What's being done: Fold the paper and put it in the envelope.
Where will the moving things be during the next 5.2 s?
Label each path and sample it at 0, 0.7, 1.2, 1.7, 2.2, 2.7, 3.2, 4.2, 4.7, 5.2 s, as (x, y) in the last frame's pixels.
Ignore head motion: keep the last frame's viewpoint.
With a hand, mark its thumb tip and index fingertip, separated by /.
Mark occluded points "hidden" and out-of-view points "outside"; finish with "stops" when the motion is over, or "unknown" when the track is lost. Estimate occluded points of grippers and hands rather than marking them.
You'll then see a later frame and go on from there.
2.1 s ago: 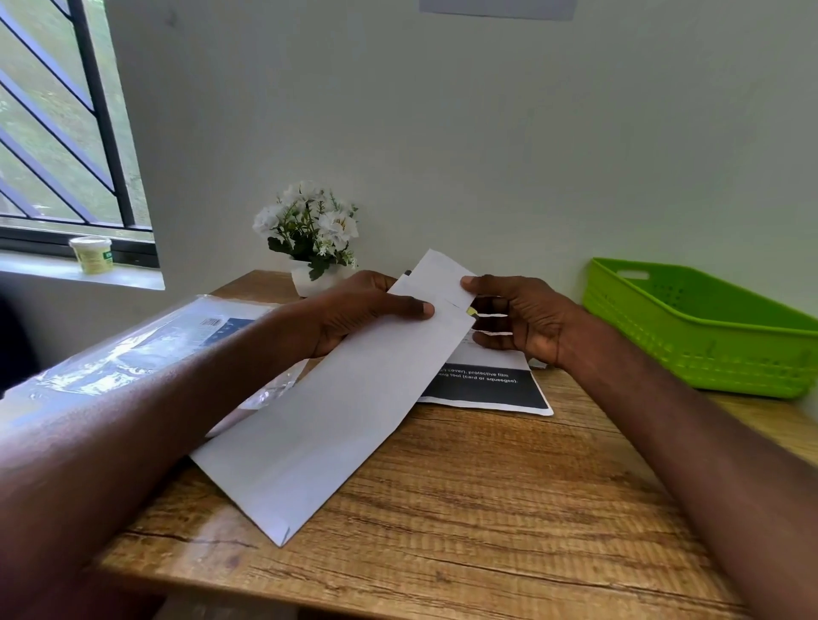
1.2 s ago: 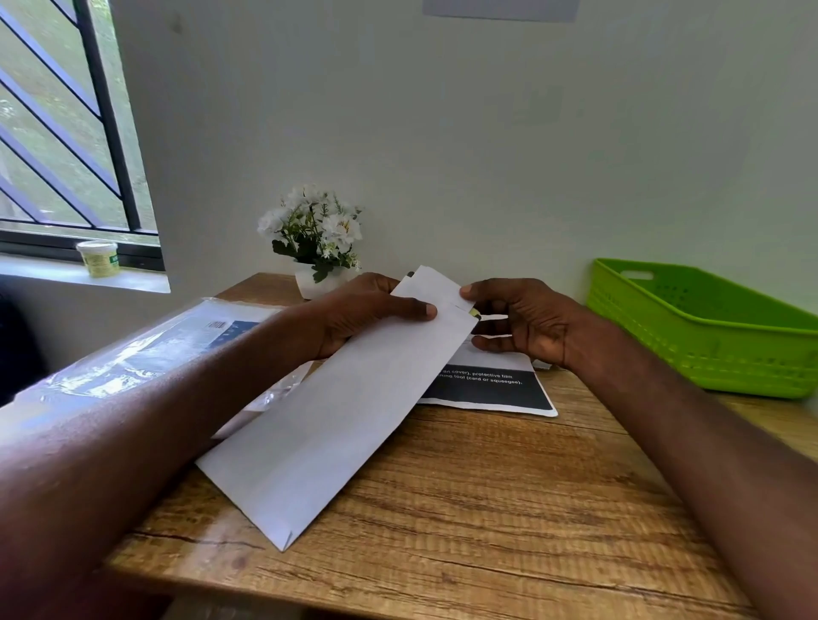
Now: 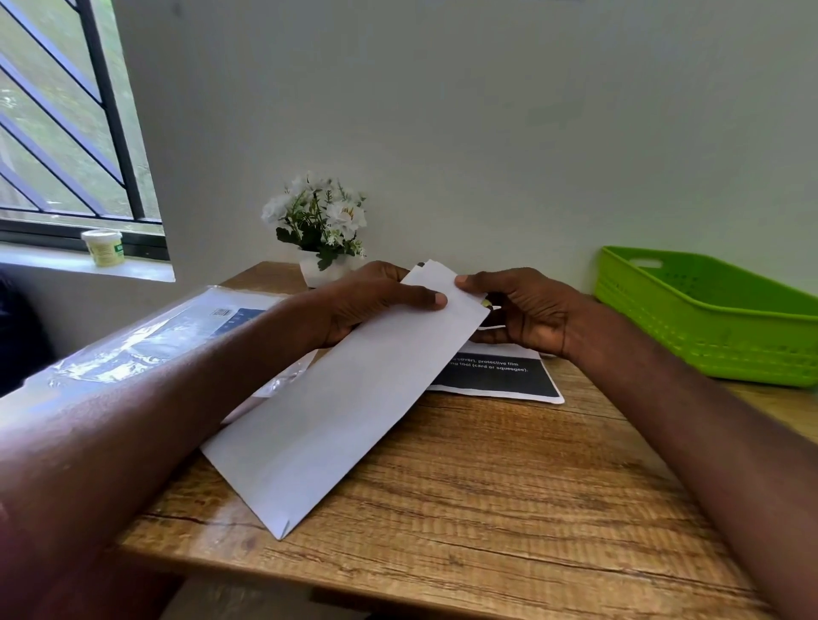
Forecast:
long white envelope: (350, 396) (353, 393) (357, 388) (354, 389) (357, 389) (370, 376) (371, 373) (373, 375) (383, 380) (397, 400)
left hand: (440, 303)/(435, 312) (438, 300)/(437, 308) (433, 297)/(432, 301) (425, 266)/(419, 302) (419, 255)/(413, 299) (423, 263)/(416, 304) (423, 260)/(420, 300) (425, 261)/(432, 293) (421, 276)/(431, 288) (413, 283)/(428, 274)
right hand: (456, 287)/(455, 288) (457, 291)/(455, 288) (462, 269)/(452, 276) (450, 268)/(444, 277) (441, 279)/(445, 287) (445, 275)/(451, 290) (454, 254)/(456, 280) (447, 290)/(458, 302) (456, 288)/(461, 283) (457, 298)/(450, 280)

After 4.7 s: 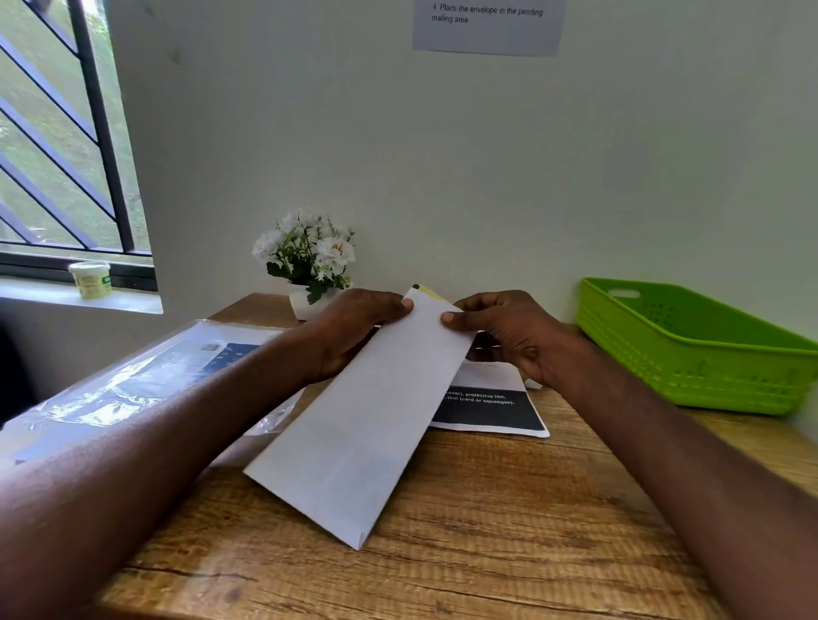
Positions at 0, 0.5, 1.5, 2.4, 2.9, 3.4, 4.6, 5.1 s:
long white envelope: (372, 413) (386, 433) (407, 439) (412, 431) (443, 433) (438, 429) (472, 389) (481, 367)
left hand: (409, 310)/(419, 320) (401, 317)/(416, 308) (402, 282)/(408, 285) (420, 287)/(413, 298) (413, 266)/(413, 293) (413, 305)/(398, 307) (394, 279)/(392, 289) (336, 347)/(325, 323)
right hand: (443, 321)/(448, 316) (444, 330)/(437, 313) (444, 310)/(445, 292) (429, 298)/(434, 284) (436, 300)/(445, 284) (454, 294)/(457, 292) (424, 322)/(415, 318) (473, 358)/(449, 323)

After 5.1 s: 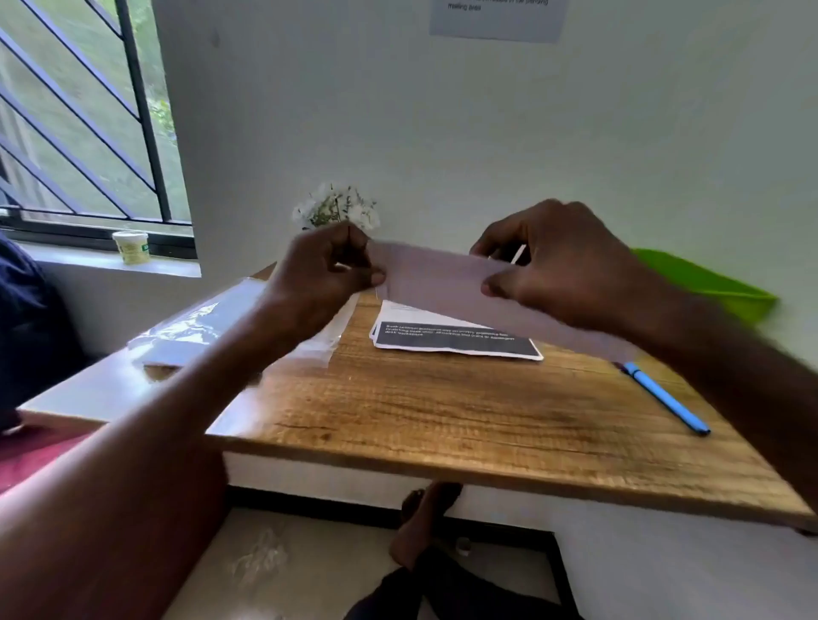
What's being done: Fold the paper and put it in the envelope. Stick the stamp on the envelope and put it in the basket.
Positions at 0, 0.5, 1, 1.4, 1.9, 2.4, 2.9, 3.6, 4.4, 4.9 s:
long white envelope: (492, 299) (470, 417) stops
small green postage stamp: (531, 331) (531, 331) (531, 331) (531, 331) (531, 331) (531, 331) (529, 311) (527, 282) (534, 280) (536, 273)
left hand: (378, 287)/(373, 266) (370, 347)/(394, 334) (406, 401)/(407, 354) (414, 393)/(408, 350) (409, 410)/(412, 366) (475, 278)/(470, 279) (556, 329)/(533, 325) (531, 282)/(515, 262) (534, 281)/(529, 255) (538, 272)/(525, 282)
right hand: (487, 288)/(469, 264) (416, 393)/(422, 385) (490, 411)/(479, 369) (435, 385)/(440, 339) (538, 426)/(531, 385) (575, 291)/(556, 282) (564, 289)/(544, 281) (529, 276)/(530, 279) (538, 275)/(535, 281) (540, 270)/(538, 276)

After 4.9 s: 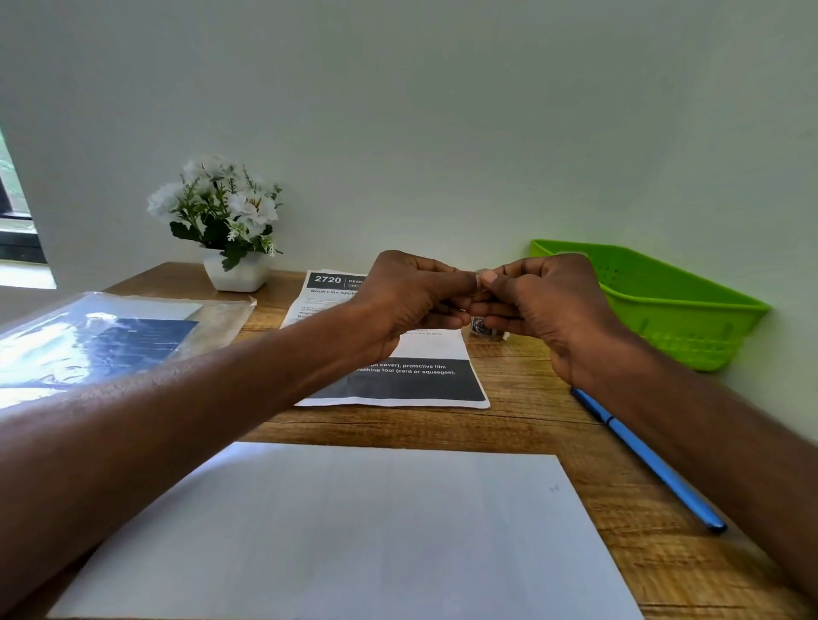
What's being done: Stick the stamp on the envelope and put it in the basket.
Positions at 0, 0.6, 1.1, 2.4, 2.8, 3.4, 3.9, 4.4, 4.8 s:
small green postage stamp: (479, 281) (476, 283) (471, 279) (465, 277) (469, 272) (466, 279) stops
left hand: (483, 279)/(467, 292) (473, 289)/(458, 293) (467, 280)/(466, 286) (463, 286)/(458, 290) (472, 277)/(463, 287) (462, 277)/(450, 282) (459, 274)/(448, 287) (463, 264)/(447, 287) (452, 276)/(445, 286)
right hand: (485, 276)/(483, 284) (483, 280)/(481, 287) (471, 276)/(469, 285) (467, 279)/(475, 285) (473, 271)/(482, 283) (469, 281)/(470, 287) (463, 278)/(464, 286) (469, 289)/(466, 295) (474, 274)/(482, 294)

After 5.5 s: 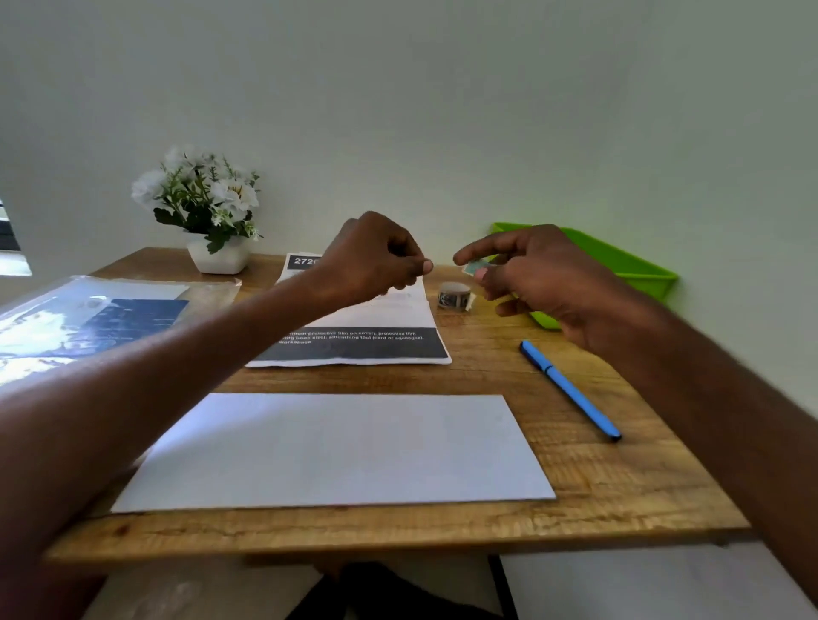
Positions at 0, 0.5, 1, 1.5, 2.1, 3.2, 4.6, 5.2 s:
small green postage stamp: (474, 267) (499, 376) (493, 390) (490, 406) (488, 403) (498, 416) stops
left hand: (429, 264)/(421, 269) (487, 440)/(490, 407) (485, 431)/(481, 396) (488, 432)/(480, 380) (488, 431)/(475, 380) (487, 431)/(494, 397) (473, 415)/(482, 394) (478, 415)/(485, 389)
right hand: (473, 276)/(456, 260) (491, 364)/(493, 363) (479, 389)/(494, 386) (475, 404)/(494, 404) (474, 403)/(490, 400) (495, 399)/(495, 392) (492, 403)/(511, 396) (504, 407)/(518, 411)

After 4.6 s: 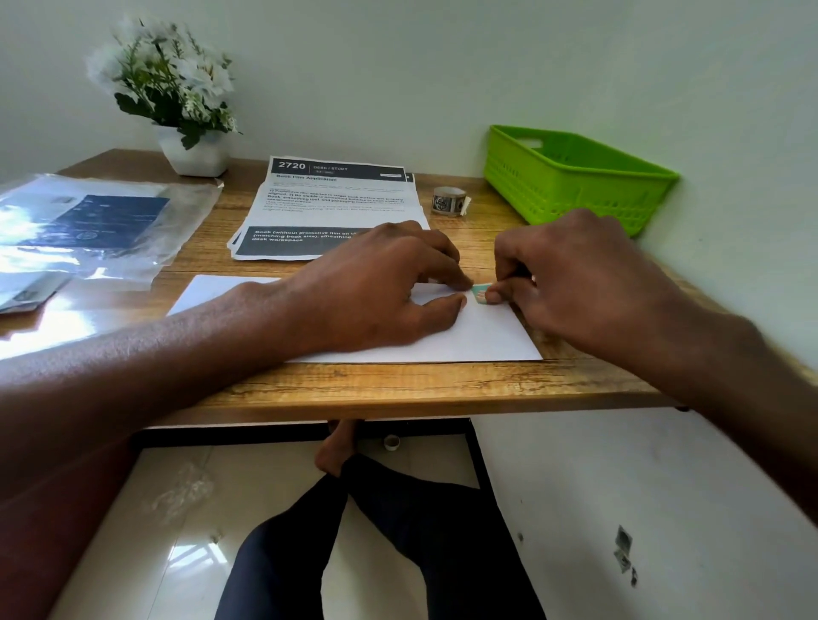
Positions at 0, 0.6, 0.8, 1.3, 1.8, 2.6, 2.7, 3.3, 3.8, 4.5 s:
right hand: (485, 286)/(503, 278) (495, 290)/(510, 290) (485, 275)/(494, 267) (482, 268)/(489, 268) (475, 263)/(478, 261) (474, 268)/(482, 264) (471, 281)/(480, 274) (489, 277)/(482, 275) (477, 269)/(481, 264) (473, 265)/(488, 266)

